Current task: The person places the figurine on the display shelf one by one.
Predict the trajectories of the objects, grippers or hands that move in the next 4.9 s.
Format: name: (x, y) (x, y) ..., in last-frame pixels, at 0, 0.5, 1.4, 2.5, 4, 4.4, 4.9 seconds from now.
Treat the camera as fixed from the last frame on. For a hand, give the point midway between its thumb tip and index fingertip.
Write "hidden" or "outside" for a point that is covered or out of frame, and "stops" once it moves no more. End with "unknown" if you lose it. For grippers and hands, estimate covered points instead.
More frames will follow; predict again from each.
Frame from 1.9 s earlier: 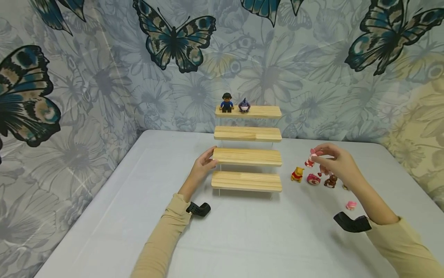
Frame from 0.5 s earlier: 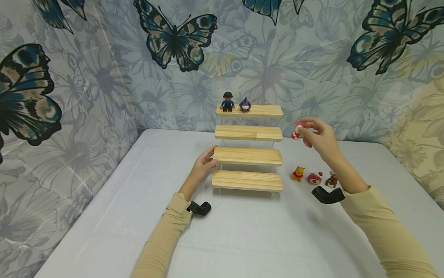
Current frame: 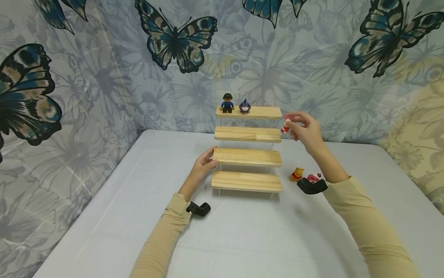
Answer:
pink Piglet figurine with tall ears: (287, 125) (278, 114) (264, 107) stops
right hand: (292, 118) (283, 107) (270, 98) (267, 98) (284, 102) (298, 109) (317, 116)

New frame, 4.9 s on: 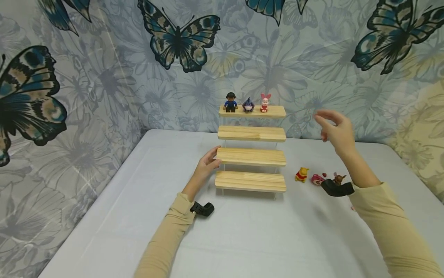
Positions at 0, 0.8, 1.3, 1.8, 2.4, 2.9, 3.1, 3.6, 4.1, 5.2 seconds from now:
right hand: (322, 115) (348, 137) (349, 151) (357, 164) (359, 181) (364, 196) (368, 197) (367, 201) stops

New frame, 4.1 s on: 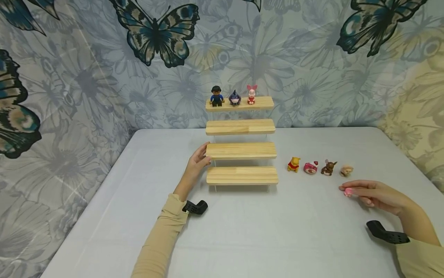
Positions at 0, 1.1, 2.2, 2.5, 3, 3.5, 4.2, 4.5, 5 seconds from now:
tiny round pink figurine: (348, 192) (347, 189) (341, 180) (338, 176) (333, 166) (322, 155) (307, 137) (301, 132) (292, 119)
right hand: (354, 189) (354, 187) (349, 177) (346, 172) (340, 162) (328, 149) (314, 135) (307, 128) (299, 114)

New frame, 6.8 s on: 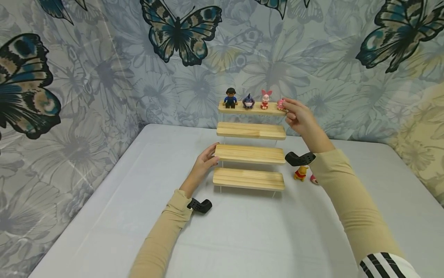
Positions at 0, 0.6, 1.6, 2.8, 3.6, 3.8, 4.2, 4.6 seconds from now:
right hand: (290, 99) (290, 99) (310, 109) (322, 141) (309, 161) (308, 164) (308, 168) (309, 169)

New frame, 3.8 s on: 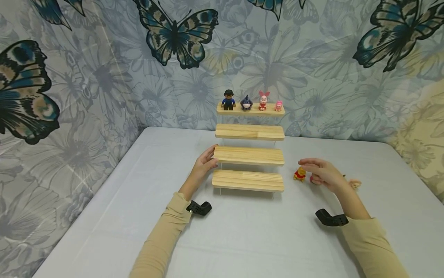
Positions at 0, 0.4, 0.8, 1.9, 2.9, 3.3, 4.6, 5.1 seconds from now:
Winnie the Pooh figurine: (300, 174) (300, 174) (300, 173) (301, 167) (301, 154) (298, 149) (277, 130) (257, 127)
right hand: (307, 164) (307, 168) (308, 169) (309, 161) (309, 148) (307, 142) (284, 122) (265, 120)

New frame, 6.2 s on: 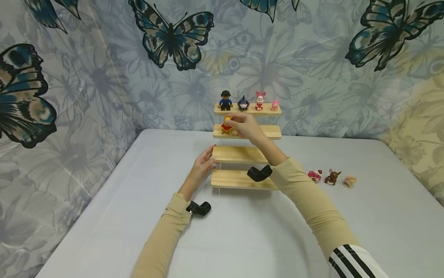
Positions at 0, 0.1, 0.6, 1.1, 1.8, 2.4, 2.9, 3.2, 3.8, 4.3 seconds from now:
right hand: (232, 117) (231, 118) (230, 119) (230, 118) (252, 117) (287, 126) (311, 136) (317, 142) (326, 149) (333, 156)

